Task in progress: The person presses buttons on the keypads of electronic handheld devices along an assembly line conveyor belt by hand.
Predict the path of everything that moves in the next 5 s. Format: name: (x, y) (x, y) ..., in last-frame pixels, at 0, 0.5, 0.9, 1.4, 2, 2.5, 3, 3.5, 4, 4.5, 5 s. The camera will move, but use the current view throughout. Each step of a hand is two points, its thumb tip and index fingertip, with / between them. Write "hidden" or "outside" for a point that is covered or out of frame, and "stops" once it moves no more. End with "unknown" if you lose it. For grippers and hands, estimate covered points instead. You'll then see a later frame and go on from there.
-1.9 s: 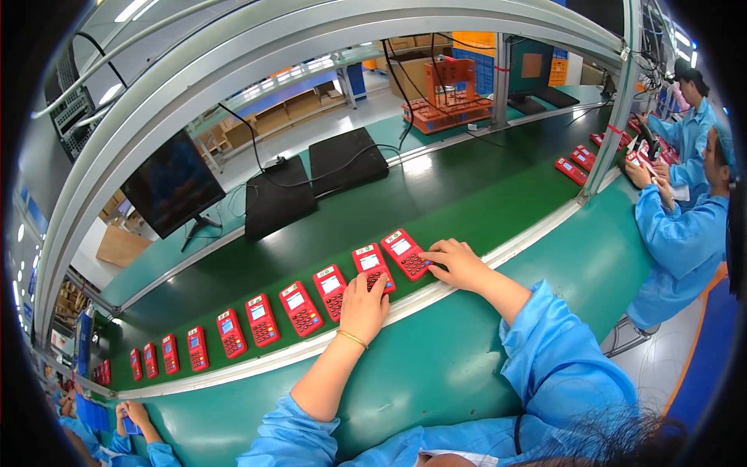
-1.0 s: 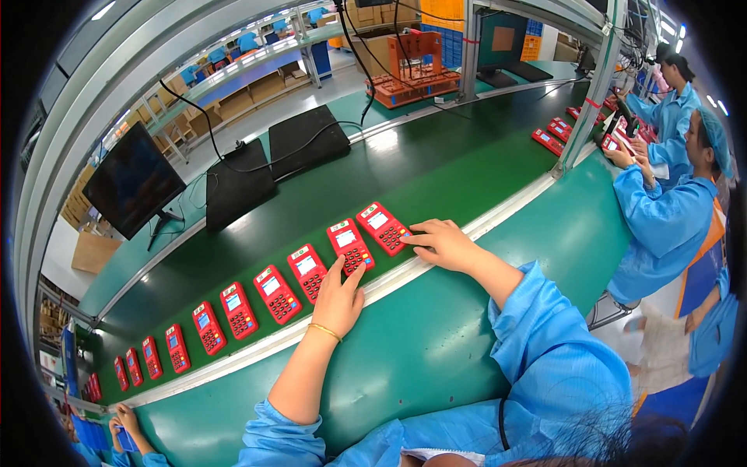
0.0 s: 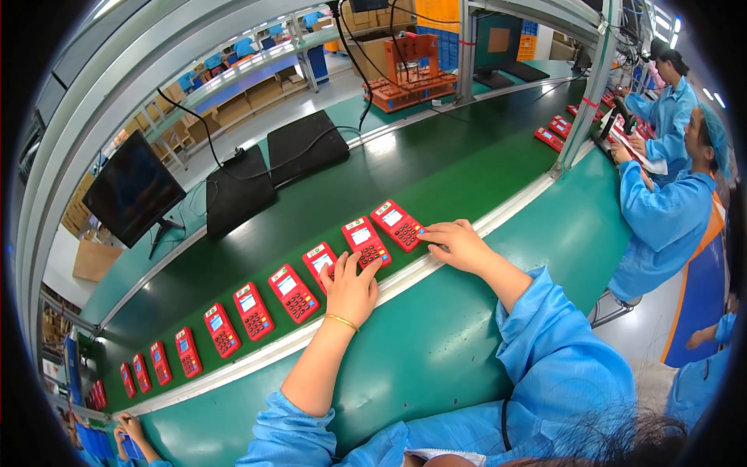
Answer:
left hand: (371, 282)/(377, 262) (325, 327)/(313, 293) (315, 333)/(311, 306) (310, 331)/(306, 301) (311, 313)/(304, 286) (310, 317)/(306, 293) (311, 326)/(308, 302) (315, 320)/(305, 291) (321, 326)/(310, 296) (247, 354)/(224, 327) (247, 351)/(231, 325)
right hand: (431, 250)/(421, 237) (398, 270)/(383, 258) (370, 292)/(354, 283) (363, 292)/(353, 279) (358, 288)/(352, 270) (362, 293)/(352, 274) (366, 297)/(355, 286) (359, 288)/(348, 273) (360, 298)/(353, 285) (289, 322)/(271, 308) (289, 322)/(273, 308)

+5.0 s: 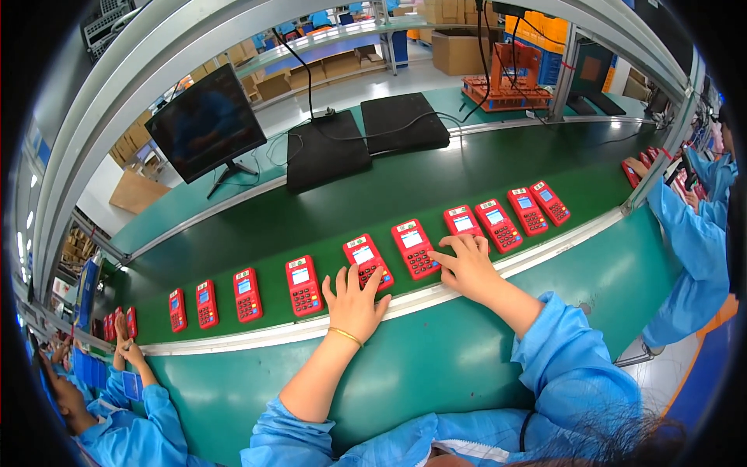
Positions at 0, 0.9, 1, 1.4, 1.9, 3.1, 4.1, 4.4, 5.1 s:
left hand: (386, 298)/(378, 267) (383, 308)/(379, 279) (383, 305)/(377, 274) (380, 298)/(375, 270) (377, 306)/(384, 281) (267, 318)/(260, 294) (270, 330)/(259, 304) (271, 325)/(261, 298) (240, 324)/(219, 295)
right hand: (445, 271)/(433, 255) (444, 278)/(436, 266) (442, 277)/(434, 265) (439, 272)/(432, 258) (448, 280)/(437, 267) (343, 301)/(328, 288) (336, 304)/(322, 293) (337, 303)/(324, 290) (270, 325)/(250, 310)

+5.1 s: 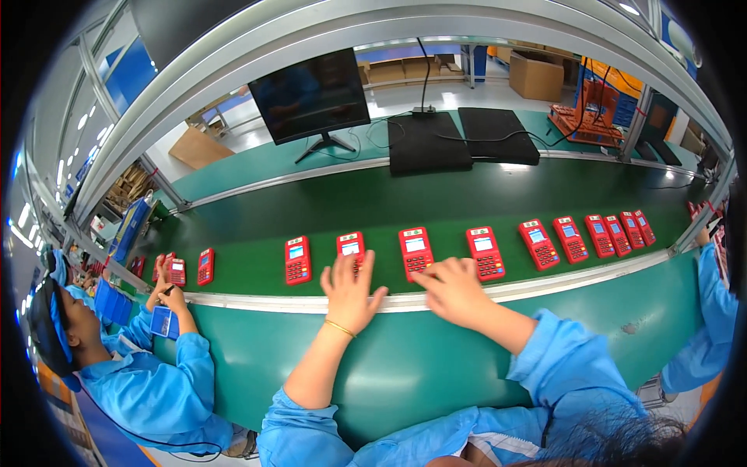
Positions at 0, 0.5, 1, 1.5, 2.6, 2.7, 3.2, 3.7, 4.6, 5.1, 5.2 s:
red handheld keypad terminal: (298, 259) (298, 259) (298, 259) (298, 259) (298, 259) (299, 257) (290, 252) (216, 264) stops
left hand: (382, 291)/(368, 254) (311, 289)/(306, 270) (314, 294)/(306, 270) (314, 294)/(307, 268) (317, 291)/(308, 268) (315, 290)/(307, 268) (304, 273)/(274, 244) (225, 276)/(213, 264) (222, 282)/(219, 270) stops
right hand: (433, 294)/(416, 274) (379, 280)/(367, 266) (381, 288)/(367, 276) (380, 280)/(367, 267) (377, 320)/(357, 297) (372, 346)/(347, 324) (368, 344)/(345, 325) (368, 343)/(348, 325) (356, 340)/(338, 323) (350, 341)/(332, 325) (349, 341)/(331, 325)

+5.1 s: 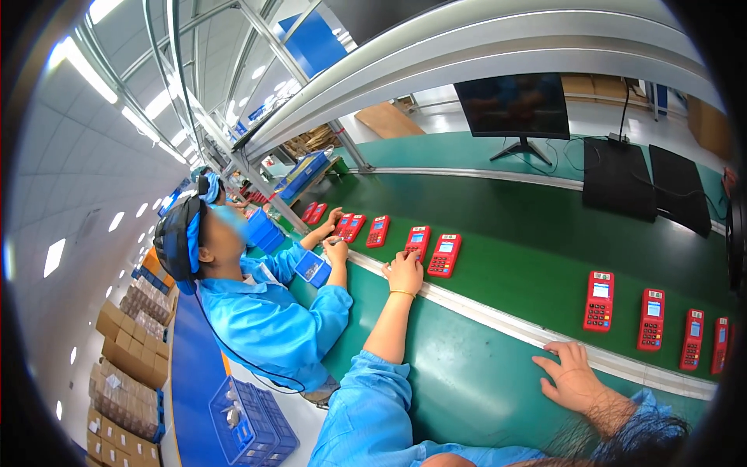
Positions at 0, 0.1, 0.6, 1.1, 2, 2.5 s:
left hand: (418, 263)/(417, 253) (417, 263)/(417, 253) (417, 262)/(416, 253) (384, 256)/(377, 239) (390, 248)/(373, 230) (385, 244)/(370, 235)
right hand: (546, 384)/(539, 361) (544, 384)/(538, 361) (537, 381)/(531, 359) (535, 381)/(528, 359) (531, 378)/(523, 357) (531, 375)/(523, 355)

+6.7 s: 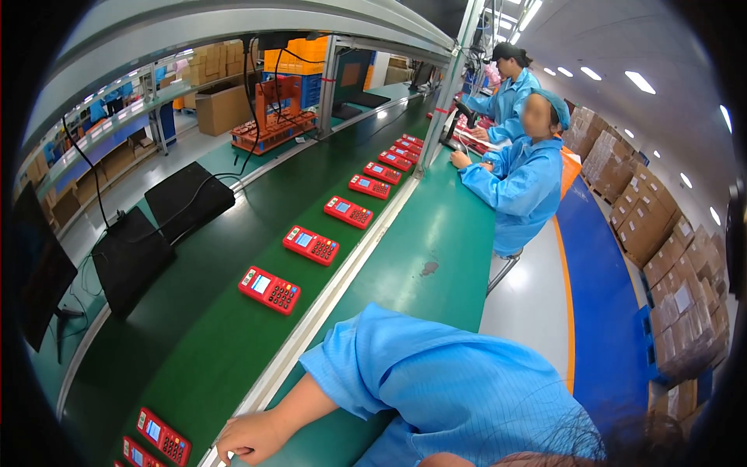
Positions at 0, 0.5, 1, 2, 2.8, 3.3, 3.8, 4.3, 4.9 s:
right hand: (248, 460)/(232, 461) (261, 458)/(244, 458) (324, 425)/(310, 426) (343, 429)/(315, 423) (331, 443)/(316, 432) (317, 458)/(307, 450) (306, 465)/(302, 454) outside/(298, 462) outside

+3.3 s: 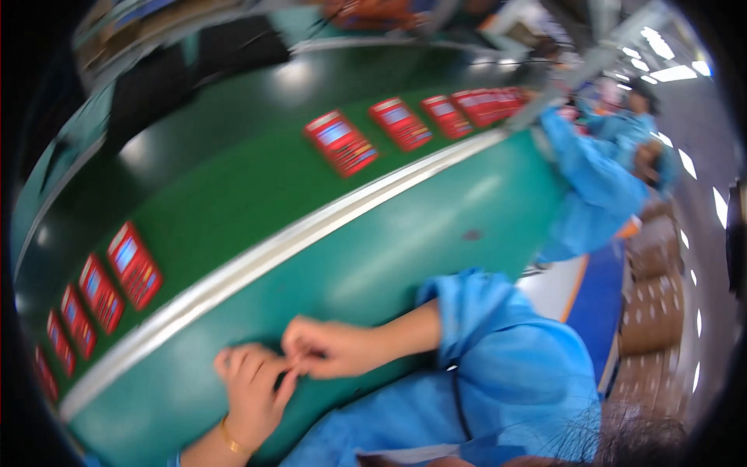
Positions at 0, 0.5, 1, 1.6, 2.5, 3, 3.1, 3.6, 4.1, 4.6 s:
left hand: (294, 374)/(286, 365) (285, 374)/(276, 369) (258, 370)/(259, 369) (252, 370)/(243, 375) unknown
right hand: (298, 369)/(291, 354) (281, 373)/(283, 358) (270, 381)/(274, 366) (261, 379)/(257, 370) (261, 408)/(245, 393) (247, 413)/(230, 400) (248, 413)/(233, 403) (200, 286)/(181, 272) (190, 281)/(166, 257) (187, 279)/(163, 258)

